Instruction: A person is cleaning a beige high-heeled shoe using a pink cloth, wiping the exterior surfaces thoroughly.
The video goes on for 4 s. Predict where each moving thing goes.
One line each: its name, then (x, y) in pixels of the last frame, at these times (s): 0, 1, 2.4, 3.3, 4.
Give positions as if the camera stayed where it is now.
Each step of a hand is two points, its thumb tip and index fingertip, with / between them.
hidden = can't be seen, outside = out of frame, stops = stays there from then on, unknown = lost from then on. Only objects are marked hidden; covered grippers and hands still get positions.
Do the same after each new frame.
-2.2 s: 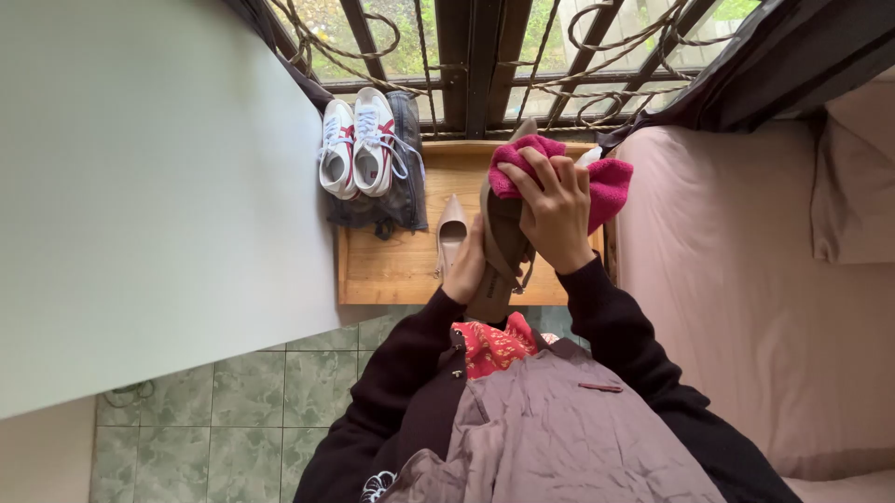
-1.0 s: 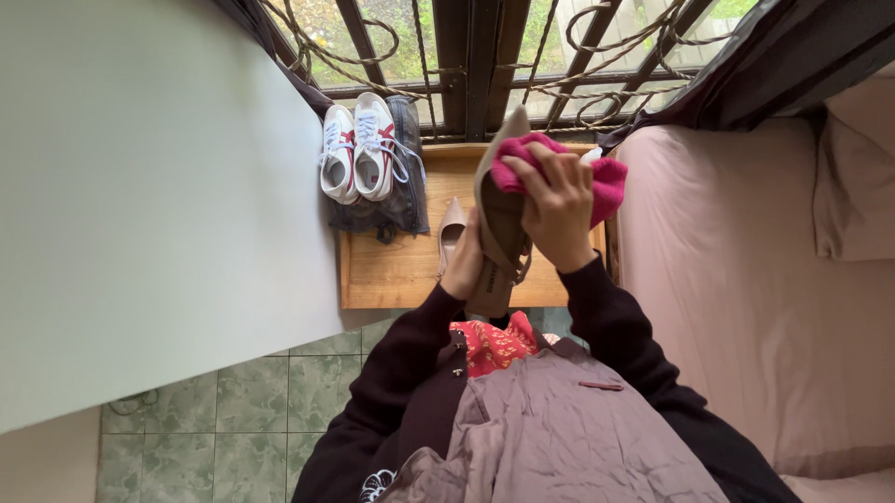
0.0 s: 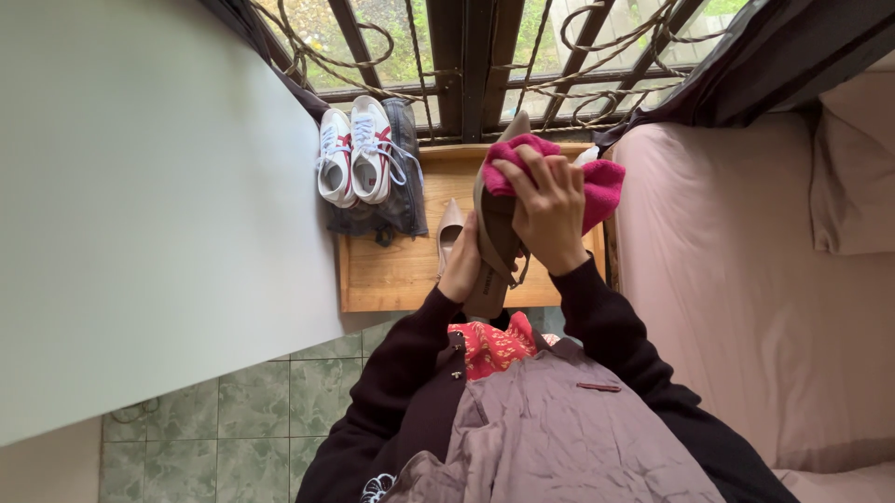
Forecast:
pink cloth: (551, 173) (557, 179) (546, 173) (543, 154) (541, 151)
left hand: (490, 210)/(505, 211) (464, 212)/(489, 209) (486, 205)/(504, 206) (475, 210)/(503, 210) (486, 217)/(518, 219)
right hand: (522, 180)/(497, 162) (538, 176)/(515, 159) (520, 180)/(495, 159) (539, 145)/(526, 123) (542, 143)/(526, 120)

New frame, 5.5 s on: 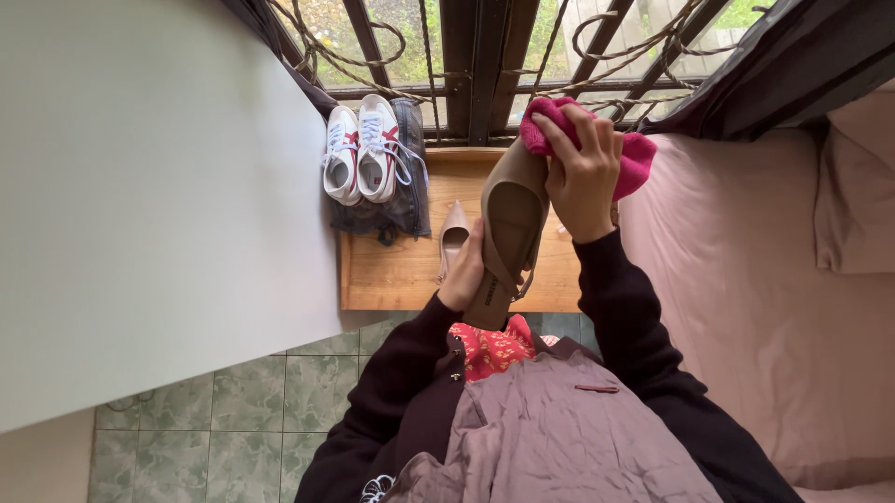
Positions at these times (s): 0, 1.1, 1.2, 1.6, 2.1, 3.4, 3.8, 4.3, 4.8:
beige pointed slingback shoe: (512, 224) (512, 222) (510, 222) (506, 225) (498, 231) (494, 219) (515, 227) (504, 220) (477, 199)
pink cloth: (576, 140) (587, 151) (586, 148) (578, 151) (547, 182) (548, 191) (577, 145) (554, 173) (528, 212)
left hand: (486, 218)/(515, 223) (485, 222)/(500, 232) (486, 222)/(491, 223) (482, 223)/(492, 231) (481, 216)/(500, 241) (462, 220)/(474, 215) (490, 228)/(504, 220) (481, 210)/(515, 219) (451, 194)/(506, 217)
right hand: (555, 142)/(533, 117) (561, 147)/(541, 124) (556, 146)/(538, 134) (539, 159)/(520, 154) (521, 197)/(494, 187) (532, 191)/(518, 172) (554, 146)/(538, 125) (548, 159)/(536, 138) (526, 205)/(514, 185)

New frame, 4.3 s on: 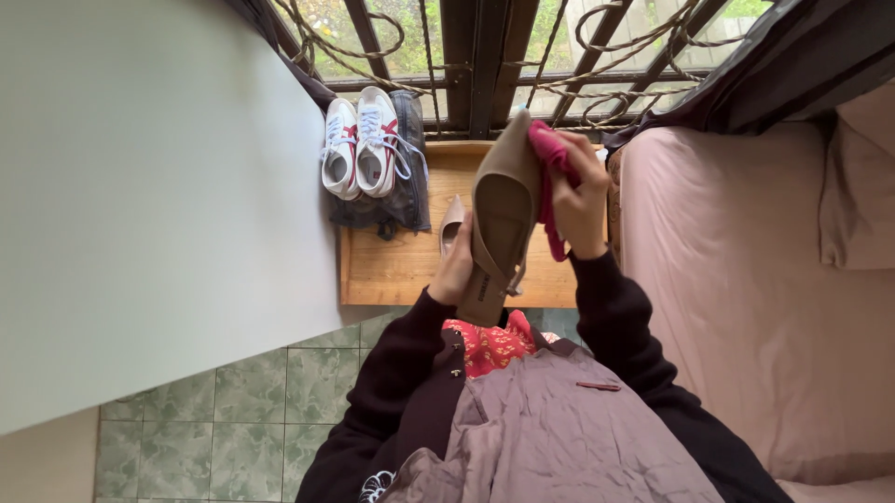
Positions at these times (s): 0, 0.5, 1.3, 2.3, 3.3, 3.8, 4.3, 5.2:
beige pointed slingback shoe: (502, 218) (474, 196) (481, 199) (471, 190) (474, 193) (475, 196) (488, 209) (503, 225)
pink cloth: (552, 170) (526, 210) (531, 196) (525, 219) (537, 217) (534, 221) (540, 206) (553, 181)
left hand: (478, 208)/(513, 216) (448, 192)/(504, 214) (452, 196)/(512, 216) (446, 181)/(493, 193) (449, 190)/(491, 197) (449, 191)/(490, 197) (458, 202)/(515, 229) (470, 216)/(520, 254)
right hand: (546, 156)/(533, 135) (524, 202)/(512, 182) (536, 195)/(522, 177) (520, 222)/(505, 211) (527, 233)/(498, 221) (523, 241)/(493, 229) (544, 209)/(528, 197) (558, 173)/(545, 148)

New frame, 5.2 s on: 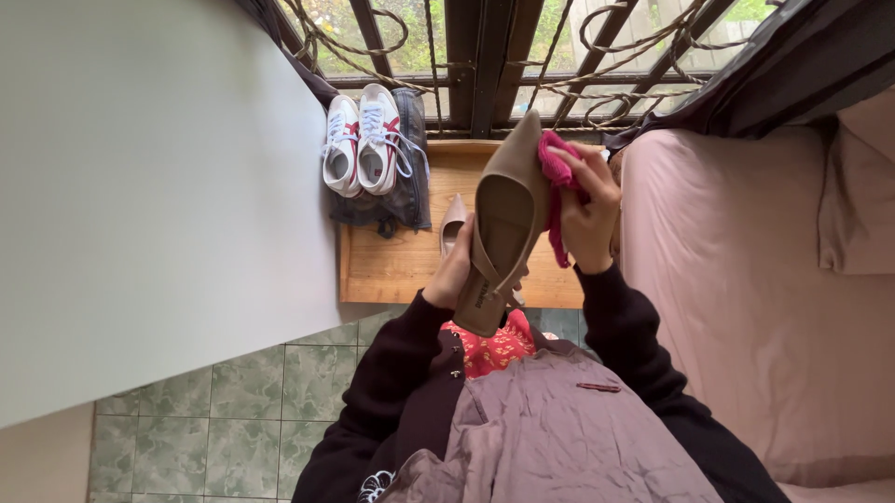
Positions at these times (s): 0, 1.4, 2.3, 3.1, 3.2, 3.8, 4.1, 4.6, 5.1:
beige pointed slingback shoe: (505, 224) (480, 194) (496, 202) (517, 210) (519, 209) (512, 216) (501, 210) (501, 218) (512, 215)
pink cloth: (557, 180) (526, 220) (541, 235) (565, 191) (563, 191) (548, 175) (542, 181) (544, 176) (571, 151)
left hand: (473, 214)/(521, 254) (463, 202)/(504, 207) (463, 205)/(506, 226) (490, 219)/(509, 220) (491, 217)/(512, 224) (487, 213)/(500, 206) (480, 208)/(492, 197) (482, 211)/(492, 200) (490, 211)/(503, 203)
right hand: (561, 172)/(549, 147) (525, 222)/(521, 196) (543, 242)/(526, 228) (573, 166)/(565, 161) (570, 161)/(561, 157) (554, 168)/(542, 144) (542, 183)/(520, 170) (528, 186)/(506, 177) (551, 153)/(531, 145)

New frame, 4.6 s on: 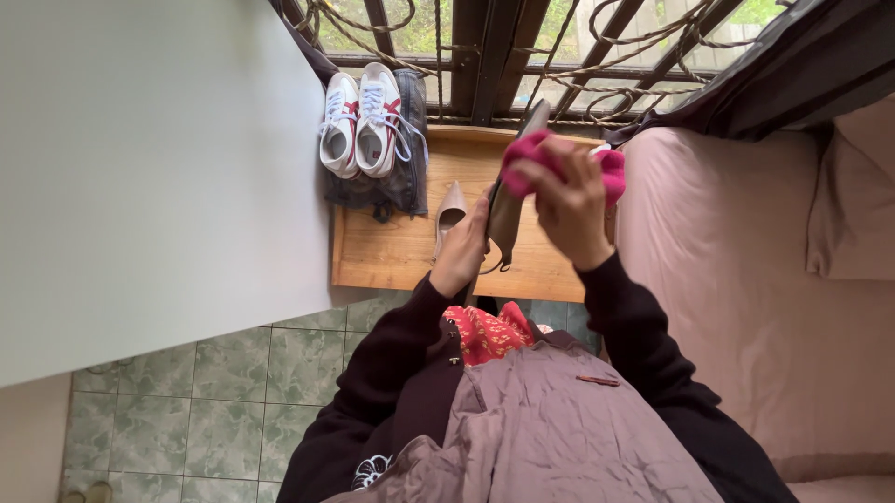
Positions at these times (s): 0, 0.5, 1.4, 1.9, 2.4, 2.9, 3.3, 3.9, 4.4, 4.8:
beige pointed slingback shoe: (505, 207) (516, 204) (501, 210) (497, 211) (500, 190) (493, 185) (491, 181) (492, 183) (489, 179) (486, 174)
pink cloth: (552, 165) (581, 141) (555, 174) (548, 186) (540, 207) (528, 225) (541, 226) (573, 206) (531, 231) (530, 230)
left hand: (486, 199)/(496, 188) (494, 199)/(507, 192) (483, 191)/(500, 195) (480, 197)/(498, 221) (478, 193)/(495, 227) (463, 186)/(480, 201) (472, 173)/(482, 168) (460, 179)/(522, 217) (463, 194)/(502, 186) (454, 176)/(509, 189)
right hand: (535, 175)/(514, 165) (560, 143)/(541, 133) (530, 187)/(506, 180) (531, 198)/(501, 191) (521, 217)/(494, 205) (515, 237)/(484, 220) (523, 238)/(498, 222) (589, 179)/(581, 165) (536, 217)/(529, 204) (527, 223)/(520, 199)

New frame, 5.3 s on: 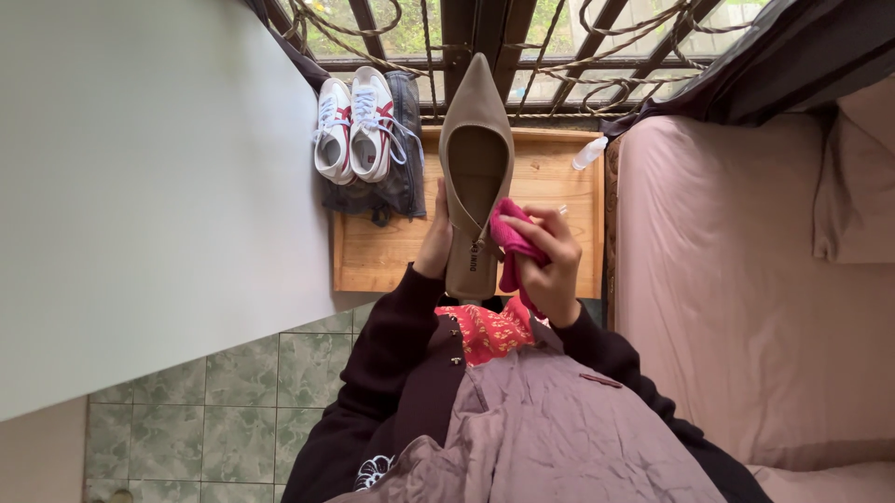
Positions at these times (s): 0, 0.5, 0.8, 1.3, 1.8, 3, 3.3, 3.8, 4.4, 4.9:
beige pointed slingback shoe: (475, 177) (486, 186) (496, 199) (492, 187) (498, 164) (467, 150) (485, 159) (465, 154) (451, 133) (466, 140)
pink cloth: (517, 242) (527, 238) (537, 236) (536, 223) (544, 212) (520, 244) (527, 227) (528, 248) (523, 245) (512, 241)
left hand: (455, 195)/(485, 176) (467, 205)/(470, 181) (485, 192)/(498, 188) (488, 217)/(472, 174) (480, 228)/(501, 184) (452, 200)/(475, 157) (465, 207)/(482, 167) (457, 202)/(484, 157) (435, 182)/(458, 150) (458, 196)/(462, 174)
right hand: (513, 242)/(504, 218) (525, 242)/(515, 220) (536, 233)/(527, 213) (514, 232)/(504, 203) (513, 212)/(509, 180) (492, 250)/(490, 219) (508, 221)/(508, 194) (505, 249)/(501, 225) (498, 249)/(493, 223) (484, 250)/(478, 220)

